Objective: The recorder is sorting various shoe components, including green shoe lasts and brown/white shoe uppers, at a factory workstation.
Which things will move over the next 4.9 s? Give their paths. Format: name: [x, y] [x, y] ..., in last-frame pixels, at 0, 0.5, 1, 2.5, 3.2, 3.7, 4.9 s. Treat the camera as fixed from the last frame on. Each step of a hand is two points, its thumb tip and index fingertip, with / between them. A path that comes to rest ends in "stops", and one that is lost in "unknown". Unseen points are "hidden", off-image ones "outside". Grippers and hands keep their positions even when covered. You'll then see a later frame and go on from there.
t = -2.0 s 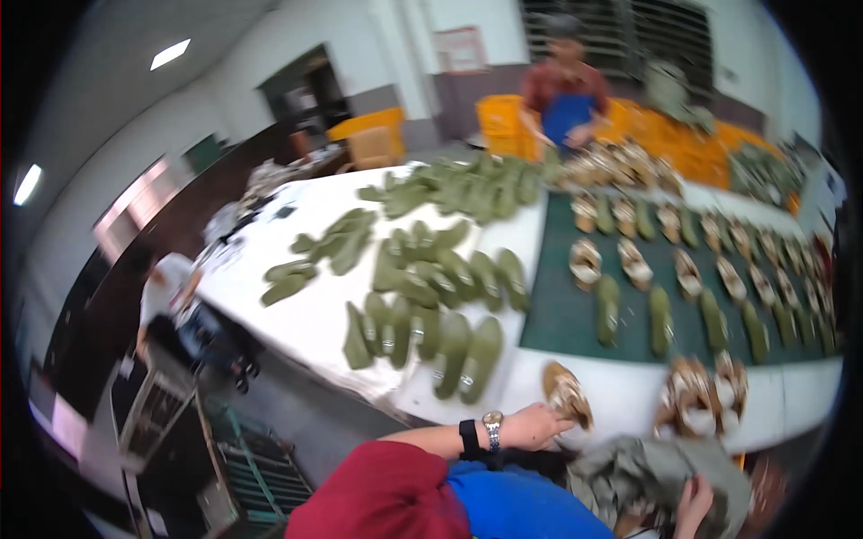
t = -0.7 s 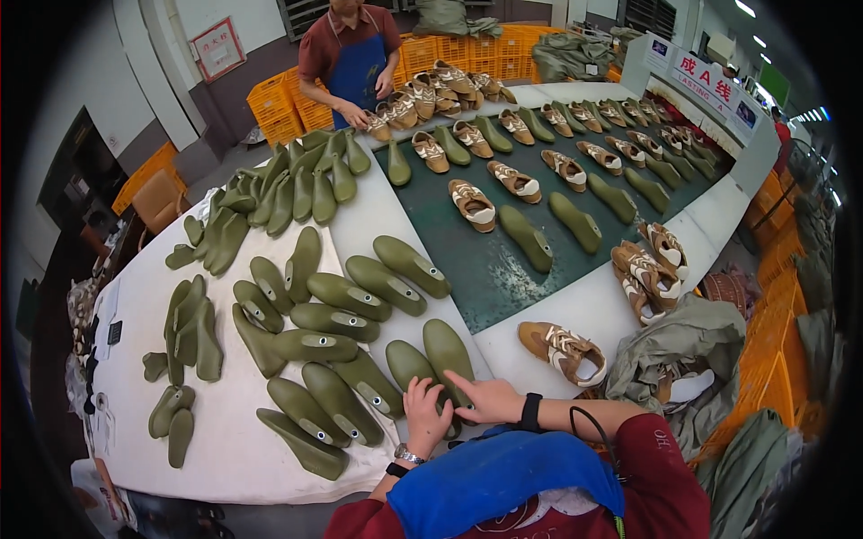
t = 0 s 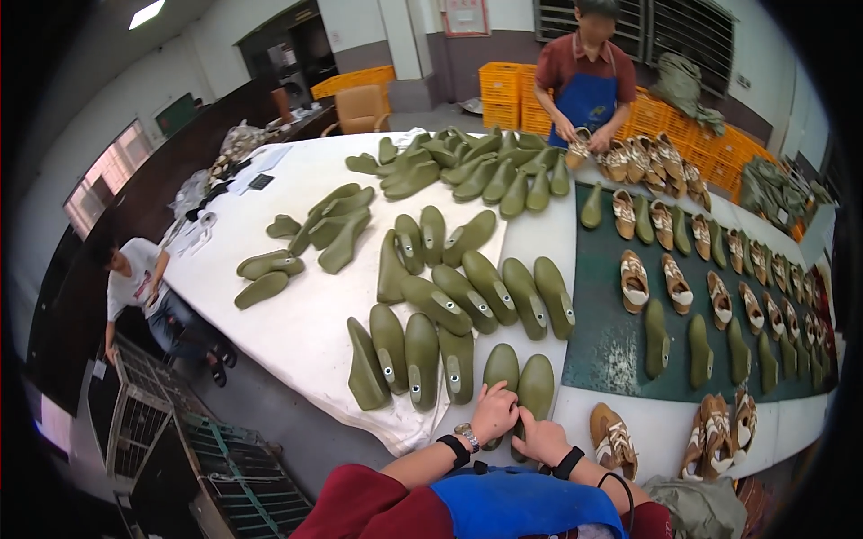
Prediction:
green shoe last: [534, 399] [540, 397] [586, 392] [604, 340] [609, 339] stops
right hand: [513, 440]/[523, 410] [518, 435]/[521, 415] [594, 390]/[598, 385] [593, 359]/[597, 338] [596, 357]/[603, 337] [599, 359]/[605, 338] [605, 362]/[611, 340]

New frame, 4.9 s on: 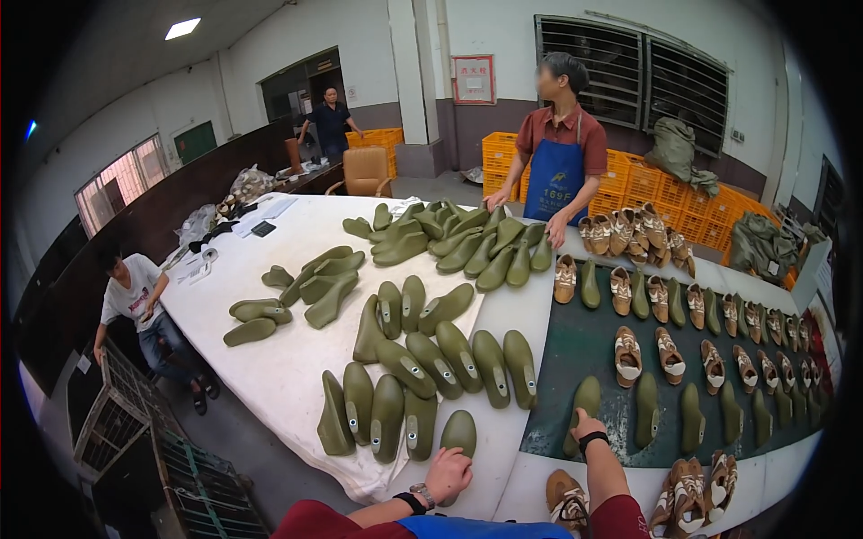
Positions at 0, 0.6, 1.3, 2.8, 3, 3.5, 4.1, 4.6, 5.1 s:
brown and white shoe upper: [568, 503] [568, 503] [588, 483] [587, 348] stops
green shoe last: [583, 412] [590, 414] [590, 414] [601, 406] [609, 409] stops
brown and white shoe upper: hidden hidden hidden hidden hidden outside outside outside [624, 519]
left hand: [469, 470]/[469, 465] [468, 471]/[468, 467] [466, 469]/[468, 466] [460, 472]/[463, 468] [451, 465]/[455, 461] [455, 454]/[457, 451] [563, 499]/[577, 490] outside [634, 503]/[629, 511]
right hand: [572, 432]/[581, 411] [587, 493]/[592, 474] [575, 523]/[592, 511] [589, 431]/[606, 411] [607, 463]/[614, 449] outside outside outside [620, 534]/[643, 512]

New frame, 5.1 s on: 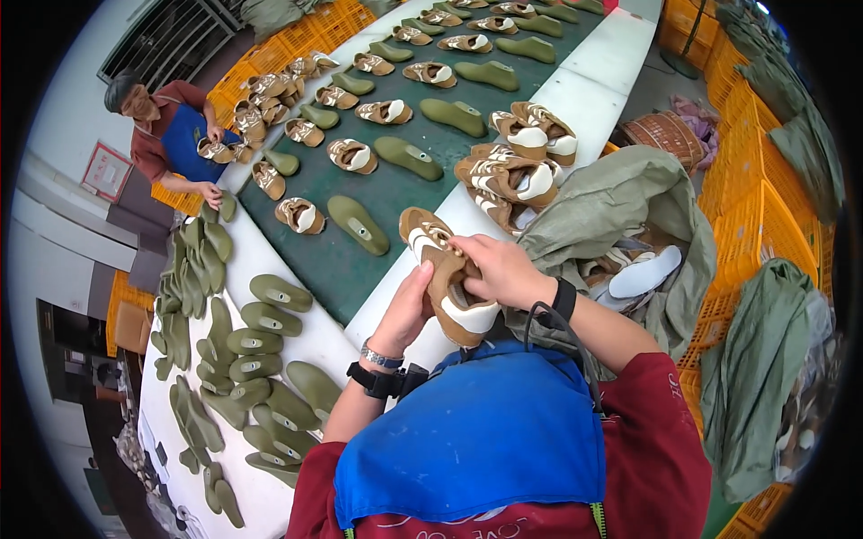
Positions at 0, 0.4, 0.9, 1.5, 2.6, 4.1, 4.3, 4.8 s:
green shoe last: [314, 387] [314, 387] [314, 387] [314, 387] [314, 387] [327, 393] [335, 387] [345, 373]
brown and white shoe upper: [446, 274] [442, 254] [428, 253] [419, 267] [435, 238] [238, 262] stops
left hand: [424, 260]/[449, 260] [403, 260]/[413, 244] [413, 283]/[394, 248] [394, 273]/[387, 275] [346, 268]/[327, 245] [343, 399]/[326, 388] [333, 397]/[318, 381] [340, 379]/[328, 362]
right hand: [465, 285]/[454, 248] [467, 249]/[460, 219] [443, 255]/[438, 237] [418, 267]/[415, 241] [444, 221]/[427, 222] [456, 202]/[450, 202] [641, 275]/[642, 266] [625, 278]/[642, 293]

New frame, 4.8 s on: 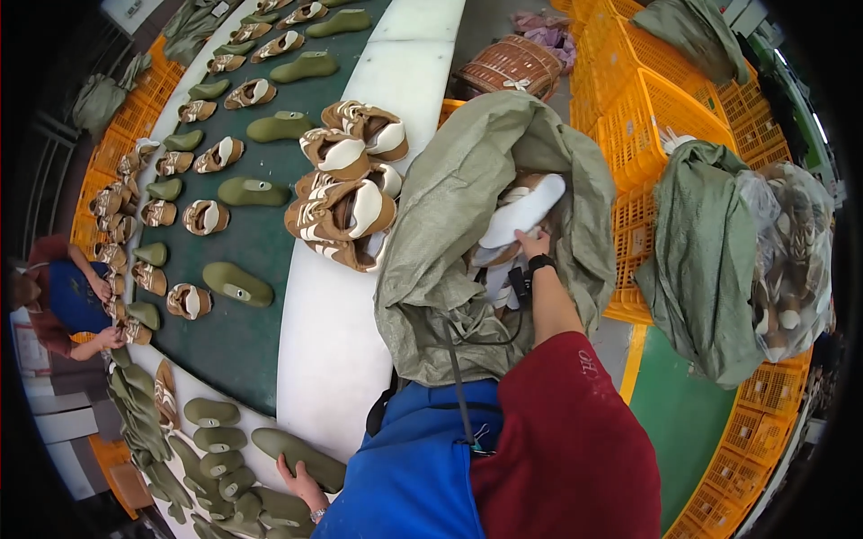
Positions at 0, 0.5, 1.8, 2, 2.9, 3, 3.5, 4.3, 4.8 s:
green shoe last: [299, 458] [297, 464] [296, 457] [294, 457] [263, 507] [263, 507] [263, 507] [294, 461] [239, 350]
brown and white shoe upper: hidden hidden hidden hidden [283, 428] [293, 477] [232, 480] [229, 498] [243, 499]
left hand: [299, 465]/[281, 454] [303, 462]/[284, 453] [313, 452]/[291, 448] [311, 451]/[288, 449] [286, 459]/[239, 449] [287, 465]/[253, 456] [270, 486]/[238, 473] [235, 504]/[219, 501] [256, 507]/[243, 504]
right hand: [514, 230]/[540, 233] [476, 214]/[480, 213] [477, 167]/[481, 169] [495, 161]/[499, 162] [352, 400]/[348, 402] [291, 448]/[283, 443] [261, 484]/[217, 461] [317, 479]/[312, 467] [245, 356]/[239, 351]

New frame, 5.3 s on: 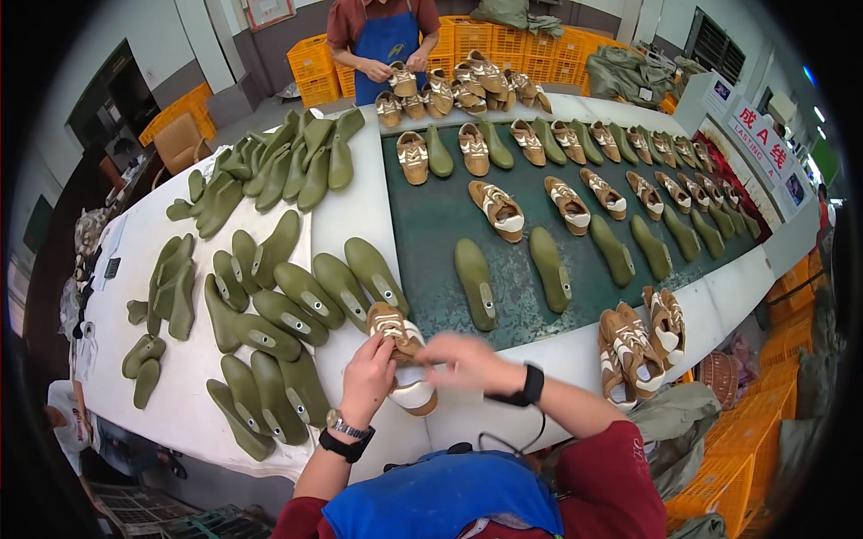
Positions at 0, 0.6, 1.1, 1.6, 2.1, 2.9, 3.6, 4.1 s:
brown and white shoe upper: [402, 356] [442, 207] [445, 224] stops
green shoe last: [376, 276] [376, 276] [376, 276] [371, 277] [381, 298] [392, 306] [402, 335] [414, 401]
green shoe last: [344, 290] [344, 290] [344, 290] [341, 288] [348, 302] [360, 294] [362, 324] [375, 388]
green shoe last: [309, 295] [309, 295] [309, 295] [300, 287] [315, 295] [325, 294] [327, 322] [337, 380]
left hand: [391, 361]/[391, 343] [362, 383]/[359, 369] [370, 391]/[373, 379] [360, 300]/[330, 286] [355, 311]/[341, 319] [348, 299]/[344, 290] [377, 345]/[364, 353] [380, 415]/[354, 394]
right hand: [437, 369]/[425, 345] [448, 247]/[448, 229] [412, 259]/[412, 247] [375, 299]/[369, 275] [372, 325]/[372, 300] [382, 314]/[386, 283] [390, 354]/[394, 322] [401, 428]/[400, 399]

